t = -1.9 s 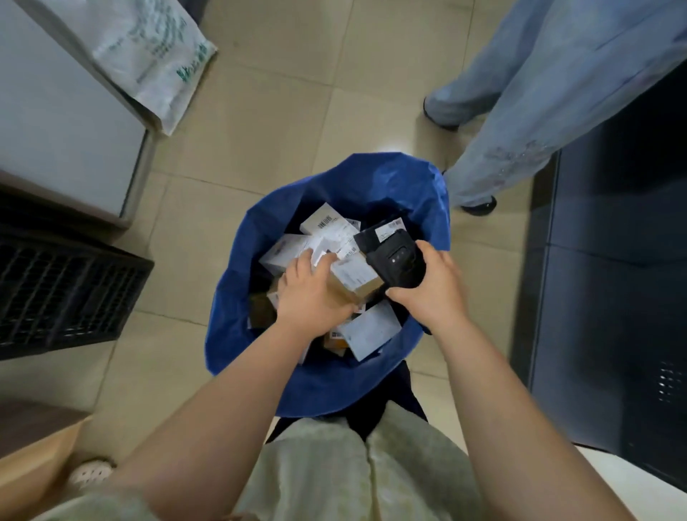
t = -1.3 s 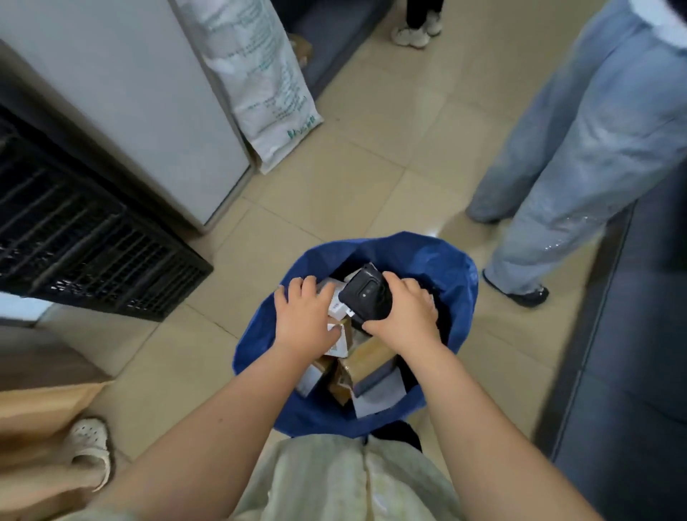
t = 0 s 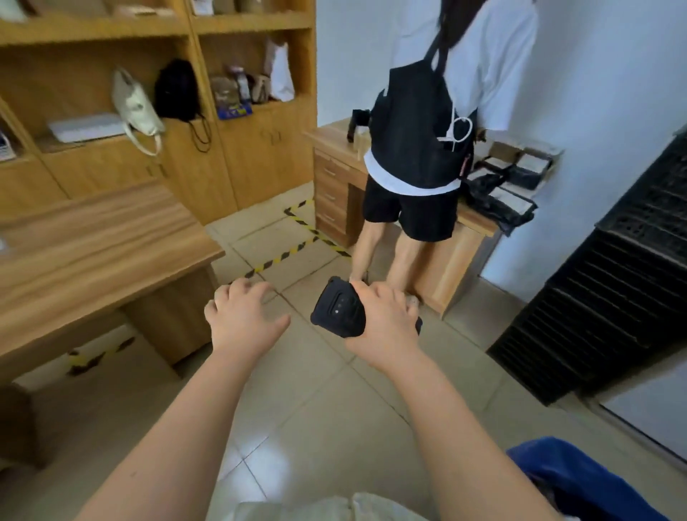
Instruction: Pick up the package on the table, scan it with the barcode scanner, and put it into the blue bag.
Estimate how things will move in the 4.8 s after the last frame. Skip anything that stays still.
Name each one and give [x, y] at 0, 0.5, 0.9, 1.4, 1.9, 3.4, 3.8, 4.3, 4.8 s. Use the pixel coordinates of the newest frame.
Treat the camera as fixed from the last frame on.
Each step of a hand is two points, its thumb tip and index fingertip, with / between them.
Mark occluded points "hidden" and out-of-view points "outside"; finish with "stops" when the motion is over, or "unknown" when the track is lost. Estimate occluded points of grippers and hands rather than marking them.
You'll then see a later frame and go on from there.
black handheld barcode scanner: [339, 307] [71, 313] outside outside outside outside outside outside [170, 289]
white box with hang tab: hidden outside outside outside outside outside outside outside [160, 250]
left hand: [288, 308]/[270, 282] outside outside outside outside outside outside outside [132, 266]/[142, 263]
right hand: [347, 330]/[351, 277] [77, 340]/[85, 282] outside outside outside outside outside outside/[3, 237] [148, 311]/[192, 284]

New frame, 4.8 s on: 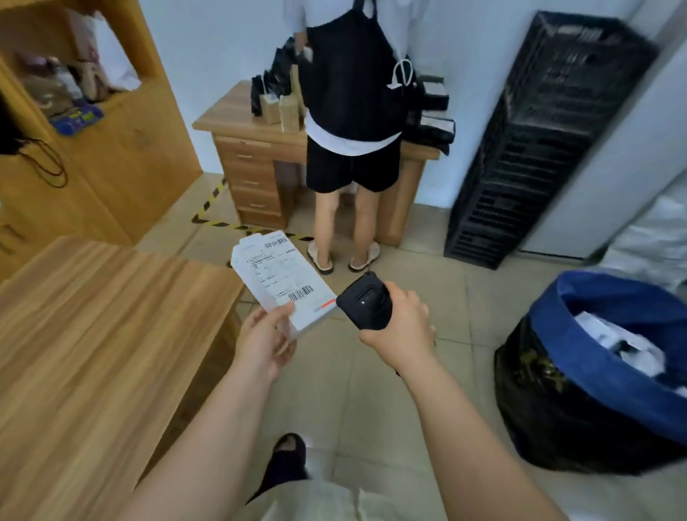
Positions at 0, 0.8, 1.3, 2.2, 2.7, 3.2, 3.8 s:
black handheld barcode scanner: [365, 302] [579, 221] [662, 286] [670, 361] [680, 353] outside [638, 189]
white box with hang tab: [283, 280] [515, 191] [596, 266] [633, 365] [619, 378] stops
left hand: [294, 305]/[281, 302] [513, 195]/[507, 198] [600, 260]/[591, 265] [648, 349]/[643, 347] [660, 333]/[661, 328] outside [590, 189]/[573, 171]
right hand: [363, 331]/[379, 287] [556, 233]/[604, 219] [640, 289]/outside [654, 358]/outside [667, 349]/outside outside [641, 203]/[648, 176]

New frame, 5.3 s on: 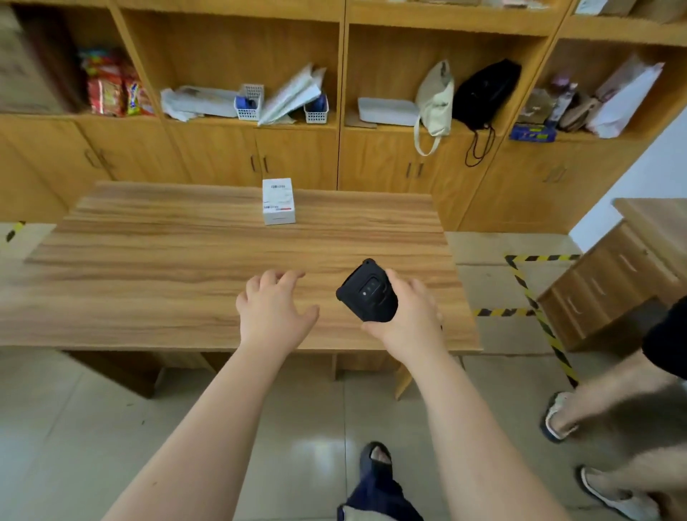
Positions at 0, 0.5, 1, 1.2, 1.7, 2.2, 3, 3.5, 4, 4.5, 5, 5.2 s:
black handheld barcode scanner: [367, 292] [328, 196] [303, 187] [303, 191] [297, 203] [302, 197] [323, 213] [449, 306] outside hidden hidden hidden
white box with barcode label: [278, 201] [278, 201] [278, 201] [277, 195] [289, 203] [280, 221] [293, 212] [404, 273] outside outside hidden hidden
left hand: [316, 301]/[301, 267] [286, 204]/[257, 188] [280, 199]/[248, 188] [289, 199]/[256, 202] [288, 217]/[268, 200] [268, 224]/[263, 217] [283, 215]/[271, 197] [395, 276]/[391, 277] outside outside unknown
right hand: [365, 317]/[387, 264] [332, 216]/[337, 176] [299, 202]/[311, 175] [298, 205]/[314, 181] [288, 212]/[309, 196] [299, 211]/[316, 184] [318, 228]/[336, 205] [426, 319]/[472, 303] outside unknown

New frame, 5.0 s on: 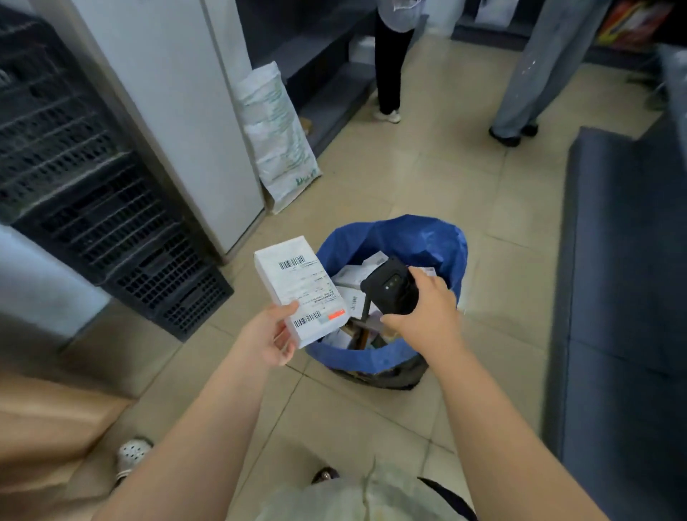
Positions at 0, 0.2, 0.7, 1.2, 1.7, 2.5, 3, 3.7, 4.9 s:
black handheld barcode scanner: [390, 287] [398, 273] [395, 245] [388, 257] [380, 248] [352, 163] [262, 247] hidden hidden
white box with barcode label: [301, 290] [325, 277] [350, 265] [367, 269] [363, 257] [357, 282] [357, 282] hidden hidden
left hand: [300, 303]/[295, 307] [324, 288]/[317, 287] [348, 269]/[348, 263] [359, 267]/[361, 264] [358, 250]/[357, 239] [318, 183]/[300, 163] [213, 305]/[161, 302] unknown
right hand: [381, 314]/[409, 264] [379, 298]/[409, 258] [389, 258]/[407, 237] [384, 266]/[401, 253] [372, 257]/[393, 242] [355, 182]/[358, 145] [287, 263]/[246, 216] unknown

